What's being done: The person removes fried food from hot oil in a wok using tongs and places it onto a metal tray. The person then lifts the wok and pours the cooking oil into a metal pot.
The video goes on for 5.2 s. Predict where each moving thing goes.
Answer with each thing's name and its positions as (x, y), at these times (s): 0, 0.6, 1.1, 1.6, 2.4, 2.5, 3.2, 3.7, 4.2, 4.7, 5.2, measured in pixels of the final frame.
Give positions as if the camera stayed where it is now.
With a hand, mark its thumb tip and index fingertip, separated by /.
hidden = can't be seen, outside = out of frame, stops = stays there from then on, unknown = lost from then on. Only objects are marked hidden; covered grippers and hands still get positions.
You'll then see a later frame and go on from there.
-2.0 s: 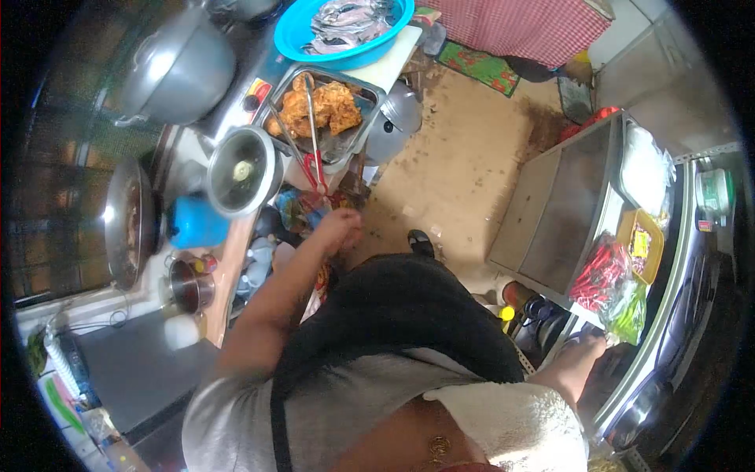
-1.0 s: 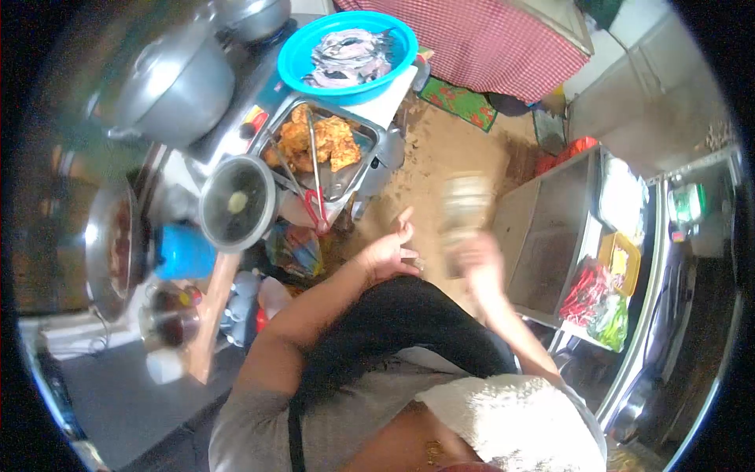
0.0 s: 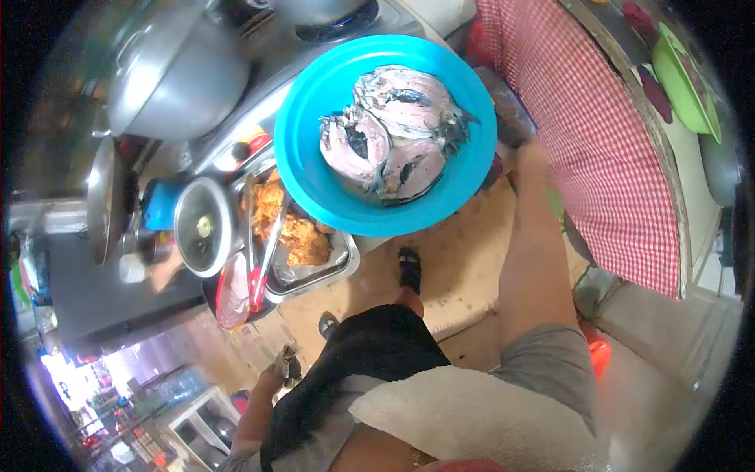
large steel wok: (104, 201) (104, 201) (104, 201) (104, 201) (104, 201) (104, 201) (104, 201) (107, 206) (111, 201) (113, 198) (107, 235)
white patterned cloth: (289, 365) (310, 352) (209, 392) (154, 364) (105, 270) (109, 268) (100, 255) (105, 252) (94, 251) (96, 250) (95, 287)
red and yellow-green pot holder: (510, 127) (390, 297) (210, 370) (158, 336) (158, 174) (164, 172) (107, 184) (113, 177) (119, 174) (128, 160) (105, 206)
left hand: (286, 366)/(282, 360) (309, 364)/(301, 353) (209, 398)/(212, 384) (142, 368)/(141, 353) (94, 270)/(98, 258) (98, 269)/(103, 258) (89, 252)/(95, 241) (95, 249)/(100, 244) (87, 246)/(90, 239) (91, 244)/(95, 239) (91, 282)/(92, 277)
right hand: (527, 145)/(533, 142) (403, 301)/(397, 291) (205, 369)/(202, 353) (144, 326)/(145, 318) (139, 153)/(146, 149) (147, 151)/(154, 142) (99, 176)/(102, 178) (107, 173)/(113, 177) (111, 173)/(119, 171) (126, 165)/(130, 161) (103, 211)/(106, 204)

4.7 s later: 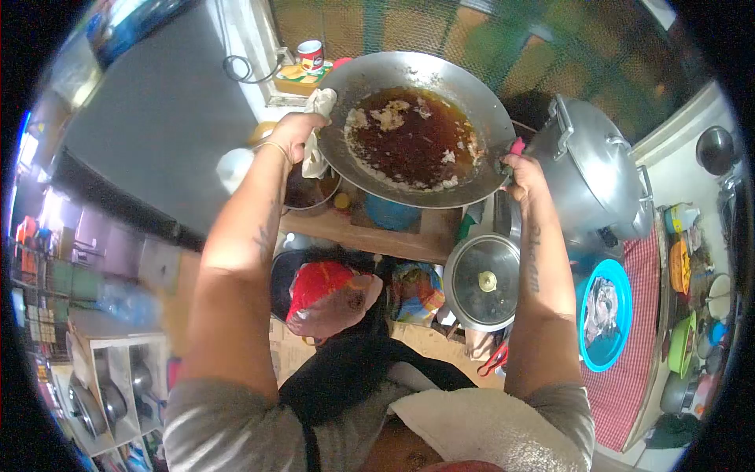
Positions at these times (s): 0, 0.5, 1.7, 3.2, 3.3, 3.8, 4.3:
large steel wok: (415, 129) (366, 147) (271, 220) (269, 214) (269, 215) (264, 215) (263, 209)
white patterned cloth: (317, 132) (253, 169) (189, 257) (184, 248) (184, 250) (178, 245) (175, 238)
red and yellow-green pot holder: (513, 160) (486, 168) (356, 216) (356, 210) (357, 209) (348, 207) (345, 210)
left hand: (327, 117)/(331, 120) (258, 155)/(268, 151) (187, 245)/(190, 246) (183, 229)/(187, 232) (182, 227)/(186, 230) (177, 222)/(183, 227) (174, 213)/(180, 216)
right hand: (504, 157)/(502, 156) (476, 164)/(475, 159) (346, 217)/(344, 218) (347, 205)/(343, 209) (347, 205)/(344, 210) (339, 200)/(333, 205) (337, 210)/(333, 212)

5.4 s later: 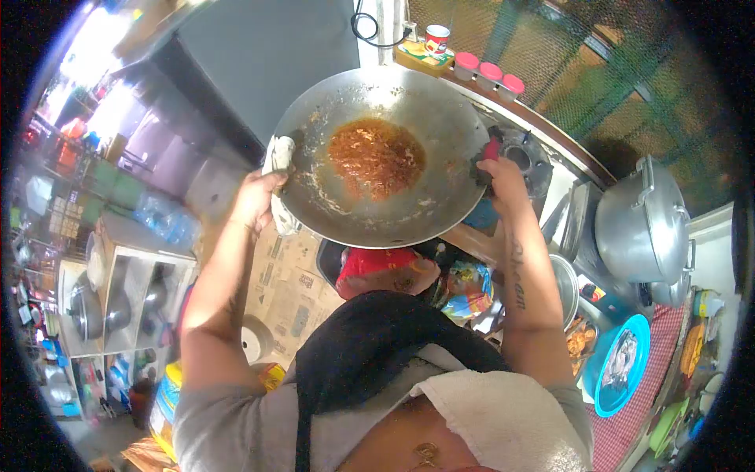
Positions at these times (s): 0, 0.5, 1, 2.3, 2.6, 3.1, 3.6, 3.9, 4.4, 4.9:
large steel wok: (381, 157) (406, 158) (495, 148) (340, 141) (341, 144) (353, 127) (355, 116) (360, 123) (515, 139) (531, 143)
white patterned cloth: (281, 183) (292, 173) (395, 138) (238, 137) (254, 133) (287, 93) (287, 74) (245, 114) (426, 114) (448, 112)
red and yellow-green pot holder: (486, 162) (518, 183) (585, 199) (435, 183) (423, 188) (411, 186) (410, 183) (461, 155) (594, 190) (599, 200)
left hand: (284, 177)/(292, 169) (296, 166)/(306, 158) (405, 128)/(412, 126) (248, 115)/(249, 118) (263, 113)/(262, 119) (313, 65)/(297, 70) (320, 47)/(299, 51) (253, 97)/(264, 100) (433, 110)/(436, 108) (457, 103)/(455, 106)
right hand: (480, 168)/(480, 167) (512, 181)/(508, 180) (580, 195)/(576, 192) (429, 178)/(422, 175) (422, 179)/(414, 179) (411, 178)/(404, 176) (409, 172)/(400, 170) (457, 148)/(447, 146) (591, 184)/(585, 183) (599, 193)/(592, 192)

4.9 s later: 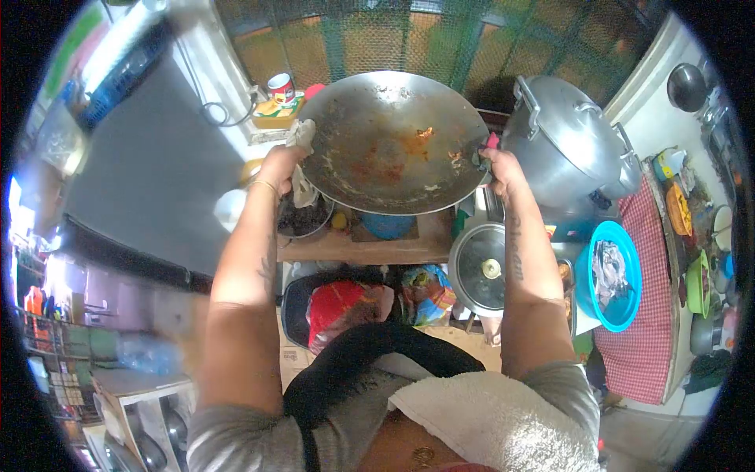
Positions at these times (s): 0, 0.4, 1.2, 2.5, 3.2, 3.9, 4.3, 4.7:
white patterned cloth: (302, 163) (285, 212) (442, 376) hidden hidden hidden hidden hidden
red and yellow-green pot holder: (486, 155) (491, 215) hidden hidden hidden hidden hidden hidden
small matchbox: hidden hidden hidden hidden hidden (158, 288) (290, 314) (318, 330)
left hand: (304, 151)/(306, 153) (269, 184)/(280, 179) (347, 362)/(351, 355) (130, 293)/(129, 290) (61, 197)/(54, 195) (155, 291)/(150, 277) (278, 332)/(272, 319) (305, 341)/(299, 338)
right hand: (481, 149)/(475, 151) (505, 207)/(492, 201) (448, 376)/(450, 370) (511, 284)/(526, 267) (363, 322)/(363, 303) (270, 331)/(267, 308) (293, 328)/(296, 302) (323, 336)/(330, 317)

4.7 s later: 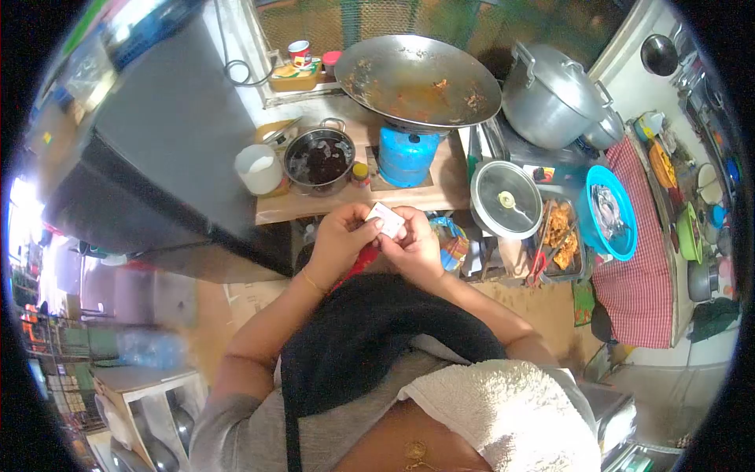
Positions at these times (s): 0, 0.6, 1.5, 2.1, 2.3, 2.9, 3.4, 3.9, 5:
small matchbox: (386, 219) (390, 234) (374, 227) (382, 215) (386, 208) (395, 190) (424, 185) (420, 154) (421, 167)
wooden matchstick: hidden hidden hidden hidden hidden hidden (372, 139) (383, 120) (358, 128)
left hand: (379, 224)/(373, 221) (379, 233)/(380, 236) (372, 227)/(370, 229) (382, 226)/(377, 217) (374, 227)/(371, 216) (360, 164)/(360, 163) (369, 141)/(365, 139) (382, 113)/(380, 107) (360, 148)/(356, 143)
right hand: (383, 235)/(392, 213) (385, 247)/(395, 223) (391, 239)/(393, 235) (392, 215)/(394, 215) (392, 218)/(394, 219) (408, 166)/(407, 172) (419, 172)/(422, 175) (426, 138)/(414, 146) (419, 152)/(418, 157)

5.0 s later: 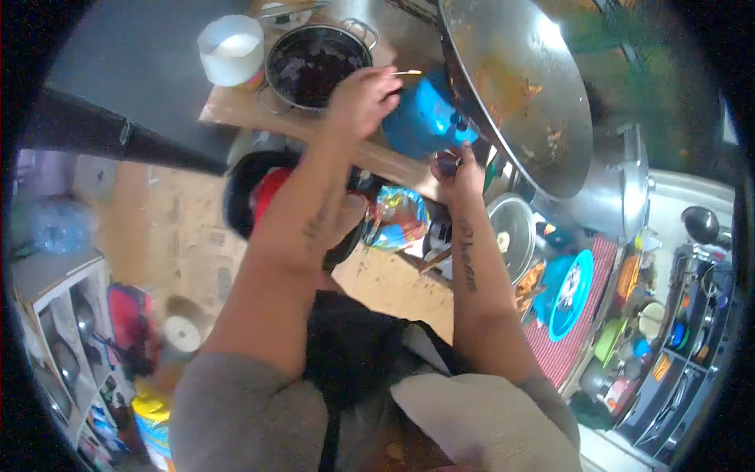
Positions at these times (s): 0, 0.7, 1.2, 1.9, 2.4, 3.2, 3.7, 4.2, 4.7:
small matchbox: (447, 164) (371, 312) (346, 261) hidden hidden hidden hidden hidden hidden
metal tongs with red handle: (503, 303) (503, 303) (503, 303) (503, 303) (507, 307) (537, 278) (538, 289) (539, 271) (488, 261)
left hand: (393, 103)/(389, 92) (360, 257)/(362, 236) (329, 294)/(340, 274) unknown
right hand: (458, 147)/(450, 149) (374, 293)/(369, 297) (350, 271)/(344, 258) (366, 325)/(365, 322) (488, 336)/(475, 326) (484, 347)/(487, 334) (515, 311)/(518, 308) (508, 304)/(511, 298) (487, 279)/(472, 274)

